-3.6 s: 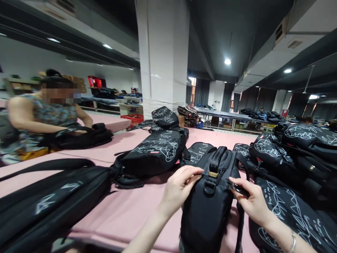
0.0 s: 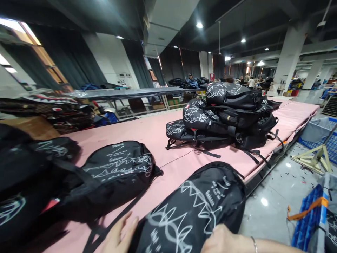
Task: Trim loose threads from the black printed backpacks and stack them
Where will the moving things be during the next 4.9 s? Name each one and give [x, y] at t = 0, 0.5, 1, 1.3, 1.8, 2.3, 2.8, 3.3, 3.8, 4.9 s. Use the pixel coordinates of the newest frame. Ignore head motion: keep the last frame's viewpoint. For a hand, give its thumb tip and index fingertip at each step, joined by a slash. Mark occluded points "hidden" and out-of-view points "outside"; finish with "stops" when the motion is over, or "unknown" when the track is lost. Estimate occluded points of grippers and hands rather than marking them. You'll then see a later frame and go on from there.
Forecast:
black backpack with white print: [192, 214] outside [165, 244] [172, 231] [178, 220] [181, 219] [181, 217] [176, 227] [172, 231] [178, 228]
thread snips with red ribbon: hidden hidden [236, 180] [246, 213] [236, 207] [238, 200] [234, 204] [234, 214] [237, 217] [231, 216]
right hand: outside [193, 229]/[183, 241] [234, 184]/[236, 187] [244, 214]/[244, 217] [233, 210]/[235, 211] [235, 202]/[235, 201] [232, 197]/[232, 207] [226, 204]/[234, 219] [236, 219]/[235, 217] [230, 217]/[229, 218]

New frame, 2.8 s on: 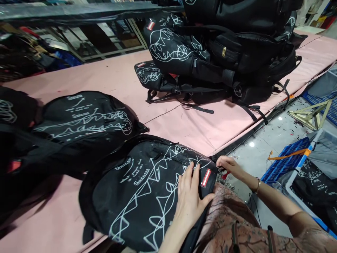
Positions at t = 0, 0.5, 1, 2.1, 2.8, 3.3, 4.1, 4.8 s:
black backpack with white print: [147, 193] [143, 201] [142, 202] [148, 200] [144, 204] [142, 204] [134, 210] [136, 218]
thread snips with red ribbon: [221, 169] [220, 178] [223, 176] [216, 178] [214, 178] [211, 181] [207, 193] [211, 203]
left hand: [210, 190]/[199, 165] [198, 208]/[195, 180] [207, 187]/[209, 186] [194, 206]/[192, 210] [190, 207]/[193, 210] [189, 208]/[193, 212] [188, 209]/[190, 215] [187, 208]/[192, 213]
right hand: [219, 163]/[218, 169] [211, 170]/[219, 182] [222, 178]/[221, 176] [215, 178]/[214, 178] [214, 183]/[213, 180] [211, 185]/[209, 185] [206, 197]/[206, 195] [210, 208]/[209, 204]

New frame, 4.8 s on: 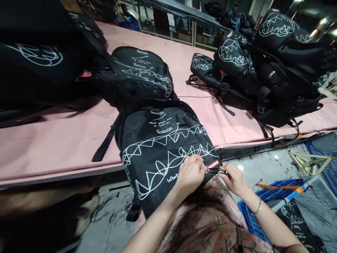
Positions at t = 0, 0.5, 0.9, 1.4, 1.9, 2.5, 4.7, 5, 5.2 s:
black backpack with white print: [166, 151] [166, 156] [167, 156] [172, 152] [178, 149] [177, 150] [187, 147] [198, 143] [196, 142]
thread snips with red ribbon: [222, 171] [215, 180] [229, 167] [230, 155] [229, 154] [226, 154] [188, 180] [193, 182] [197, 175]
left hand: [204, 165]/[205, 171] [205, 167]/[206, 169] [218, 191]/[220, 195] [213, 160]/[213, 163] [212, 160]/[213, 163] [198, 164]/[198, 166] unknown
right hand: [220, 175]/[219, 172] [212, 181]/[214, 184] [224, 170]/[226, 169] [228, 159]/[228, 159] [226, 160]/[226, 157] [224, 160]/[223, 158] [187, 177]/[192, 178] [194, 180]/[190, 187] [192, 176]/[194, 179]

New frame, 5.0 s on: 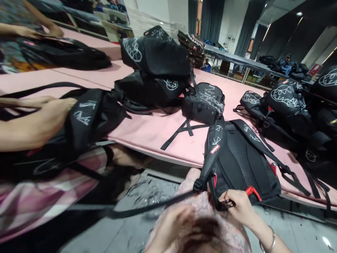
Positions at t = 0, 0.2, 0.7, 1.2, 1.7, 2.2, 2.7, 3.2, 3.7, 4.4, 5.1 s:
thread snips with red ribbon: [227, 204] [234, 198] [232, 183] [228, 182] [227, 183] [225, 180] [222, 157] [221, 159] [217, 171] [214, 173] [214, 175]
right hand: [228, 202]/[224, 207] [228, 197]/[230, 201] [232, 186]/[230, 181] [231, 185]/[227, 183] [230, 185]/[226, 184] [226, 182]/[223, 183] [212, 162]/[217, 163] [221, 162]/[218, 158] [222, 175]/[218, 172] [220, 177]/[216, 175] [220, 180]/[216, 177]

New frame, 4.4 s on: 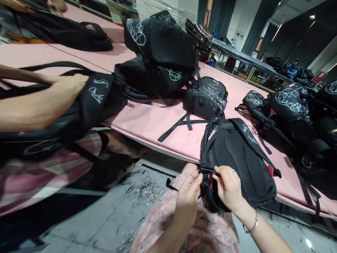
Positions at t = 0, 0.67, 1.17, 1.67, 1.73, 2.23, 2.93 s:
black backpack with white print: [238, 164] [239, 165] [238, 165] [238, 165] [237, 165] [238, 174] [239, 167]
thread snips with red ribbon: [212, 171] [212, 173] [213, 174] [221, 173] [218, 170] [222, 168] [200, 208]
left hand: [206, 174]/[205, 164] [207, 176]/[205, 168] [207, 177]/[203, 172] [208, 182]/[200, 174] [210, 186]/[203, 176] outside [178, 221]/[177, 182]
right hand: [217, 175]/[213, 173] [218, 178]/[214, 175] [220, 179]/[215, 177] [215, 176]/[216, 172] [210, 177]/[213, 173] [215, 172]/[218, 175] [205, 211]/[199, 206]

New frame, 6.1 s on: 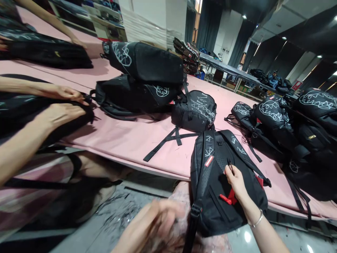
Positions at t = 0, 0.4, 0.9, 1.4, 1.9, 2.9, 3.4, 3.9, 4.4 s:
black backpack with white print: [227, 183] [226, 179] [225, 172] [223, 173] [222, 173] [218, 173] stops
thread snips with red ribbon: [230, 167] [221, 164] [220, 165] [219, 164] [217, 161] [213, 149] [210, 148] [209, 148] [205, 151]
left hand: [176, 199]/[185, 201] [213, 162]/[213, 163] [211, 163]/[211, 161] [211, 163]/[211, 161] [208, 164]/[209, 162] [197, 167]/[199, 163] [197, 166]/[199, 162] stops
right hand: [225, 167]/[225, 174] [223, 165]/[224, 167] [218, 166]/[220, 169] [218, 165]/[219, 167] [214, 162]/[216, 164] [209, 153]/[210, 152] [207, 153]/[208, 152] [205, 154]/[206, 153] [201, 156]/[201, 154]

